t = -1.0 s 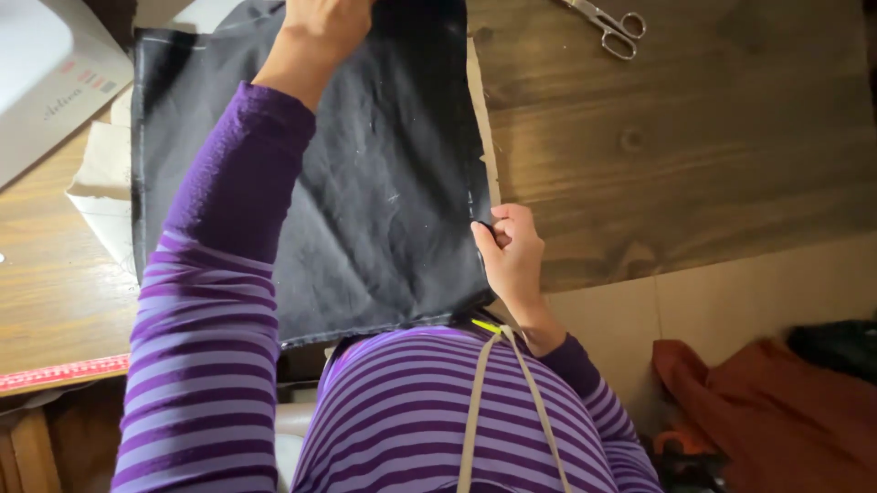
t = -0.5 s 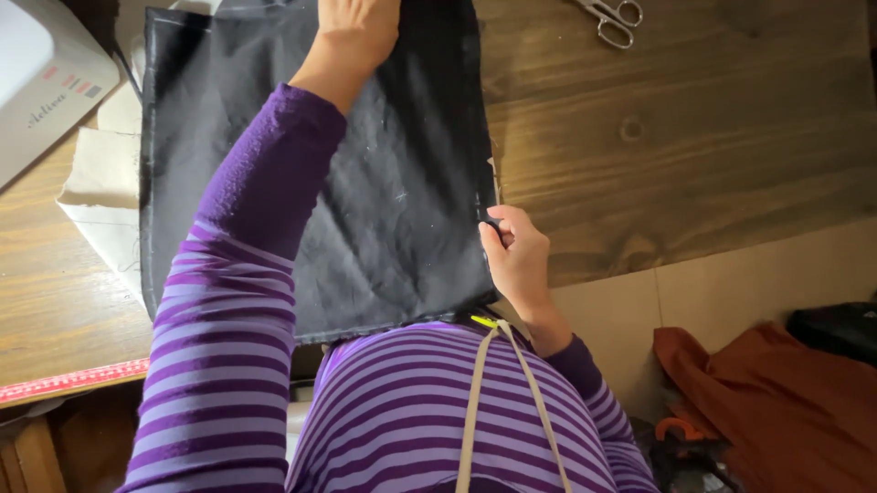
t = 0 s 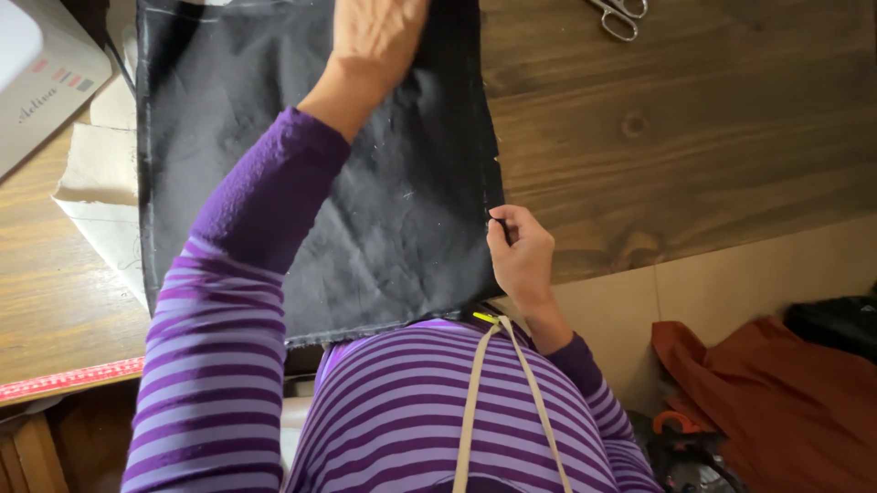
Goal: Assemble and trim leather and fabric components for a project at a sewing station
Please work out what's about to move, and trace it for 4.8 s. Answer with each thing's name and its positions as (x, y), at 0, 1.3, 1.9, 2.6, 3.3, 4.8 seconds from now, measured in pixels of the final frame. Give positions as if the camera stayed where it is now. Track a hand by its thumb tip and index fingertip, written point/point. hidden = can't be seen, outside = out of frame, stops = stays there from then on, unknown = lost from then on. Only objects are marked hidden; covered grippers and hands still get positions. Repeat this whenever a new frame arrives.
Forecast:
black fabric panel: (322, 162) (305, 165) (318, 163) (317, 168) (274, 192) (228, 220)
cream canvas lining panel: hidden (464, 158) hidden hidden (379, 271) (356, 324)
left hand: (441, 39)/(489, 11) (426, 165)/(416, 176) (499, 208)/(481, 190) (505, 283)/(495, 214) (344, 298)/(345, 290) (366, 262)/(382, 247)
right hand: (495, 223)/(493, 214) (439, 278)/(460, 237) (479, 264)/(484, 245) (511, 243)/(501, 229) (424, 178)/(428, 177) (372, 243)/(389, 236)

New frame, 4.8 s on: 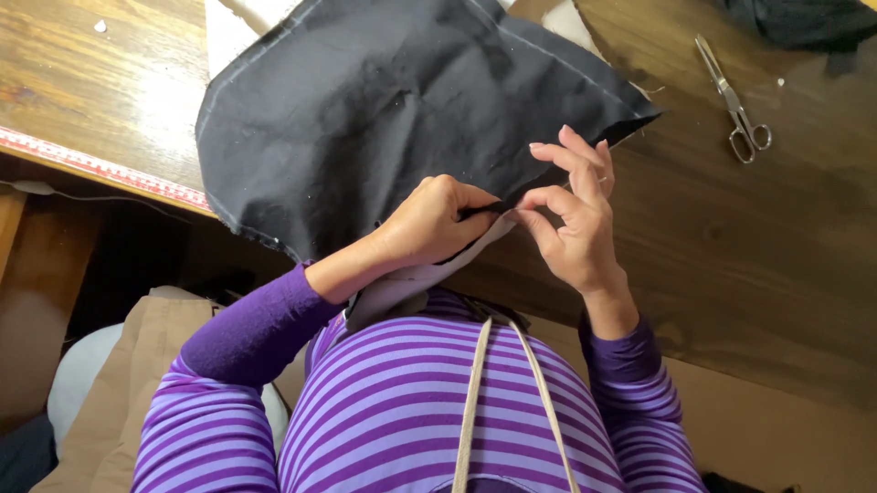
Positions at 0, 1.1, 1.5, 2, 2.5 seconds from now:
black fabric panel: (397, 116) (470, 120) (463, 128) (487, 136) (486, 157)
cream canvas lining panel: (432, 271) (549, 289) (543, 304) (498, 307) (451, 310)
left hand: (490, 220)/(506, 215) (603, 319)/(614, 264) (571, 288)/(595, 281) (543, 299)/(571, 283) (571, 327)/(582, 316)
right hand: (506, 206)/(523, 209) (610, 199)/(605, 197) (600, 172)/(605, 170) (633, 174)/(648, 168) (689, 155)/(699, 136)

